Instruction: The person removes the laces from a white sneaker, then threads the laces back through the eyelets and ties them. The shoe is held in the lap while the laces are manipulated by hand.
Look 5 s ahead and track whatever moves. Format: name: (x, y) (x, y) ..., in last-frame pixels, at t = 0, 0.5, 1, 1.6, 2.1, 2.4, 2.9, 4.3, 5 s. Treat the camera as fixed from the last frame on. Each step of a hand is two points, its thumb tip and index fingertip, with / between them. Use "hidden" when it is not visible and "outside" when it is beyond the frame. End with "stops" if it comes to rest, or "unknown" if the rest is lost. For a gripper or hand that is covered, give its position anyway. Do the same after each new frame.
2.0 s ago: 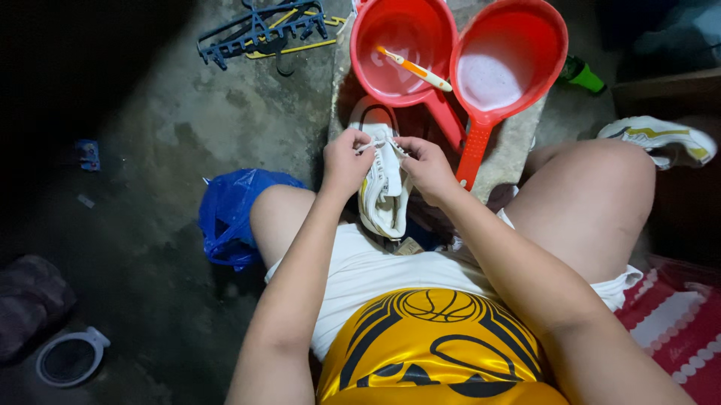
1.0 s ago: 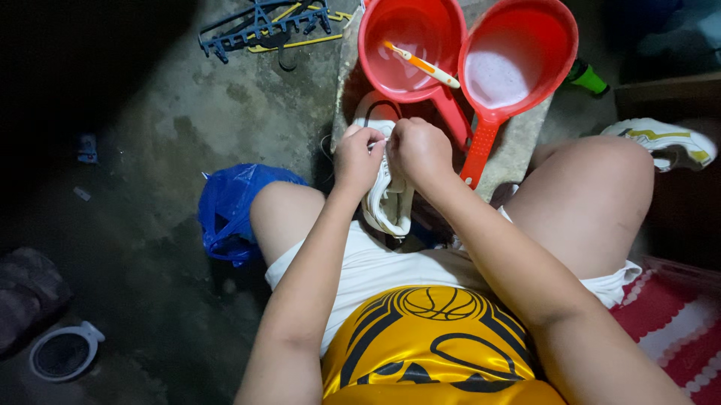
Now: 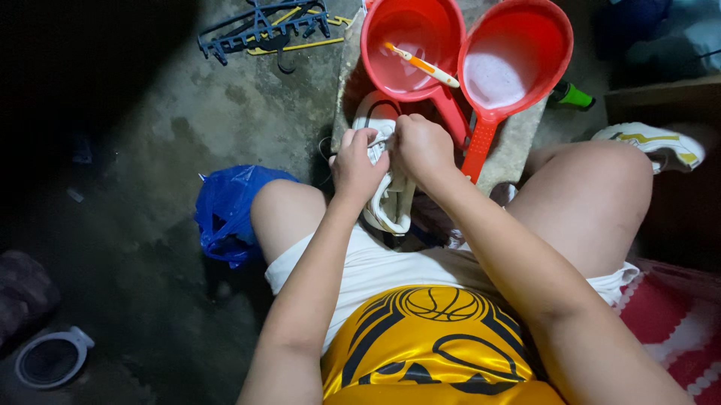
white sneaker with yellow trim: (388, 171) (389, 169) (390, 170) (387, 173) (396, 169) (396, 169) (396, 169) (396, 169) (386, 130)
white shoelace: (383, 142) (401, 139) (463, 128) (527, 120) (540, 124) (526, 126) (506, 139) (320, 143) (279, 131)
left hand: (387, 155)/(374, 134) (388, 155)/(371, 131) (360, 148)/(340, 129) (354, 159)/(348, 144) (341, 143)/(338, 144) (288, 146)/(287, 130) (176, 177)/(187, 158) (104, 145)/(111, 132) (4, 189)/(3, 174)
right hand: (398, 138)/(402, 136) (428, 148)/(434, 144) (615, 133)/(620, 139) outside outside outside outside (447, 136)/(451, 126) (397, 151)/(399, 149)

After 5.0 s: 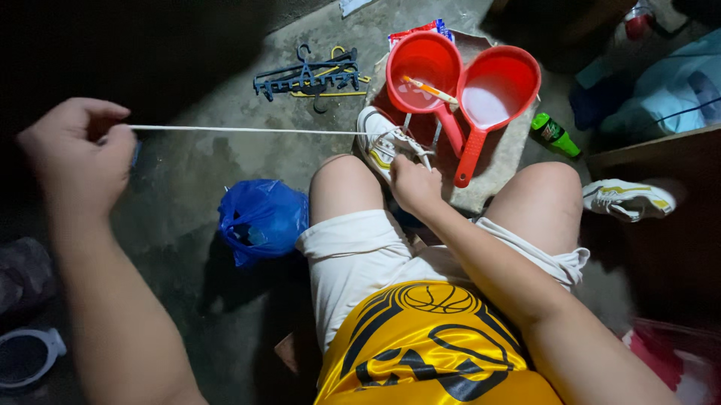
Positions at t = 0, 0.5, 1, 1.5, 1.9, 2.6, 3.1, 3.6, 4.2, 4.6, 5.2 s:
white sneaker with yellow trim: (389, 151) (391, 157) (391, 157) (391, 157) (391, 157) (391, 157) (391, 157) (384, 141) (387, 143) (393, 170) (393, 170)
white shoelace: (310, 132) (302, 164) (363, 92) (343, 149) (347, 155) (363, 141) (392, 121) (405, 91) (453, 57) (451, 47) (399, 40)
left hand: (110, 132)/(115, 121) (125, 155)/(140, 144) outside (237, 91)/(259, 70) (244, 120)/(258, 84) (262, 97)/(260, 86) (317, 4)/(321, 6) (425, 171)/(424, 169) (422, 180)/(421, 176) (401, 96)/(397, 96) outside
right hand: (396, 173)/(398, 173) (426, 124)/(430, 117) (461, 3)/outside (412, 118)/(408, 126) (414, 131)/(413, 123) (465, 128)/(462, 116) (487, 14)/(480, 18) outside/(453, 5) outside outside outside

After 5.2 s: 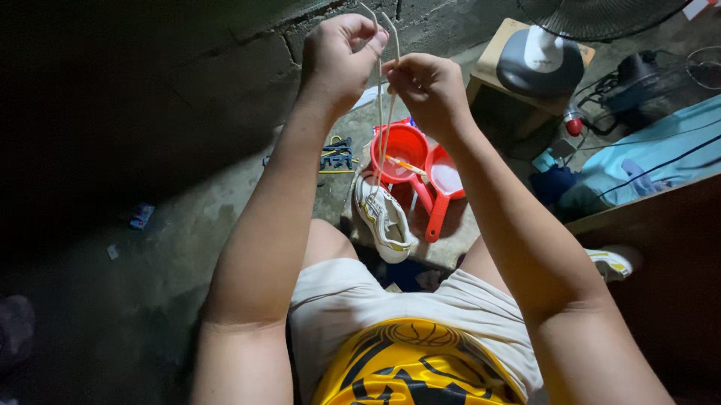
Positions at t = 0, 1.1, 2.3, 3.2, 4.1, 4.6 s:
white shoelace: (383, 129) (417, 145) (380, 128) (378, 115) (380, 116) (376, 127)
left hand: (383, 36)/(380, 39) (406, 239)/(407, 236) (379, 21)/(376, 28) (380, 22)/(380, 26) (384, 19)/(381, 27) (376, 32)/(370, 33)
right hand: (391, 75)/(387, 72) (497, 56)/(488, 62) (406, 40)/(396, 40) (385, 37)/(382, 40) (386, 35)/(385, 37) (379, 44)/(374, 50)

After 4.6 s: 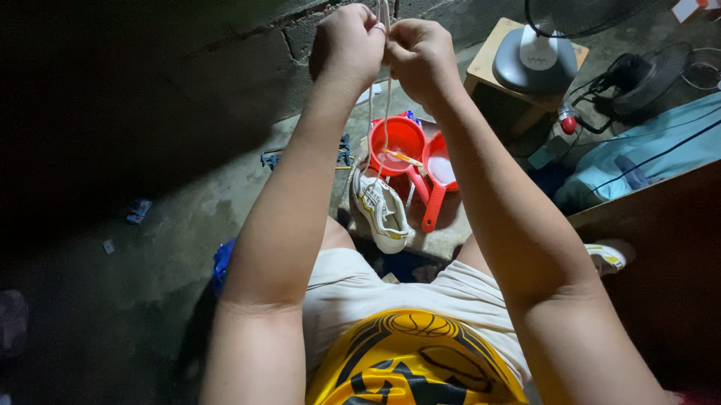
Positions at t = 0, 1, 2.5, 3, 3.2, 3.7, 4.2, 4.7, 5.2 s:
white shoelace: (380, 121) (387, 138) (362, 158) (366, 164) (375, 169) (377, 179) (379, 177) (402, 173) (404, 176)
left hand: (380, 26)/(375, 28) (381, 43)/(382, 47) (351, 87)/(353, 94) (354, 90)/(353, 97) (360, 101)/(356, 104) (359, 117)/(360, 122) (326, 111)/(327, 115) (319, 149)/(323, 152) (304, 114)/(306, 116)
right hand: (383, 38)/(378, 44) (382, 54)/(379, 61) (365, 176)/(359, 173) (367, 189)/(360, 187) (375, 175)/(370, 177) (375, 153)/(370, 156) (443, 120)/(431, 121) (535, 137)/(528, 133) (581, 150)/(566, 146)

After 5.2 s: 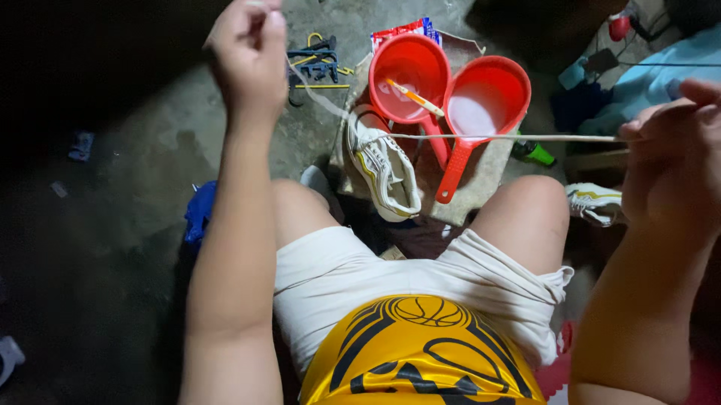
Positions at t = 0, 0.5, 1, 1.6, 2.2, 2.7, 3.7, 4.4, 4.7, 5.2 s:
white sneaker with yellow trim: (383, 166) (386, 168) (389, 165) (375, 172) (360, 177) stops
white shoelace: (428, 136) (405, 155) (415, 163) (407, 173) (366, 135) stops
left hand: (281, 23)/(284, 27) (385, 165)/(336, 126) (379, 165)/(347, 139) (355, 175)/(364, 142) (360, 183)/(354, 157) (359, 183)/(353, 161) (361, 179)/(350, 160) (358, 176)/(353, 164) stops
right hand: (701, 119)/(677, 109) (532, 168)/(522, 162) (529, 197)/(517, 191) (499, 176)/(489, 170) (373, 173)/(369, 164) (369, 173)/(365, 163) (374, 169)/(373, 160) stops

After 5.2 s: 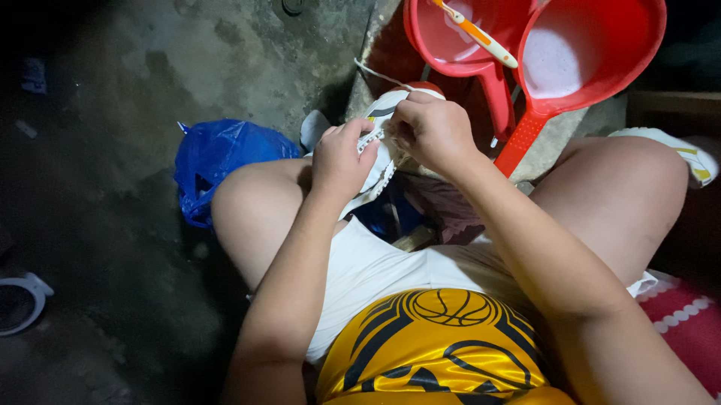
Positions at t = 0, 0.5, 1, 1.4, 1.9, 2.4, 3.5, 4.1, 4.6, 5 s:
white sneaker with yellow trim: (379, 150) (380, 148) (384, 146) (386, 145) (386, 144) (385, 150) (401, 147) (381, 152) (378, 149) (379, 145)
white shoelace: (392, 81) (394, 80) (398, 83) (406, 87) (407, 89) (408, 93) (342, 177) (321, 168) (312, 164) (296, 142)
left hand: (376, 143)/(370, 126) (377, 142)/(369, 127) (377, 142)/(370, 132) (380, 143)/(372, 134) (374, 132)/(369, 131) (361, 130)/(354, 129) (362, 148)/(370, 129) (308, 169)/(309, 150) (290, 168)/(289, 146) (246, 131)/(248, 125)
right hand: (397, 133)/(399, 124) (394, 134)/(392, 128) (396, 135)/(396, 130) (391, 144)/(388, 136) (393, 141)/(392, 119) (394, 147)/(398, 116) (362, 251)/(347, 230) (406, 172)/(412, 131) (415, 134)/(423, 132) (414, 140)/(424, 140)

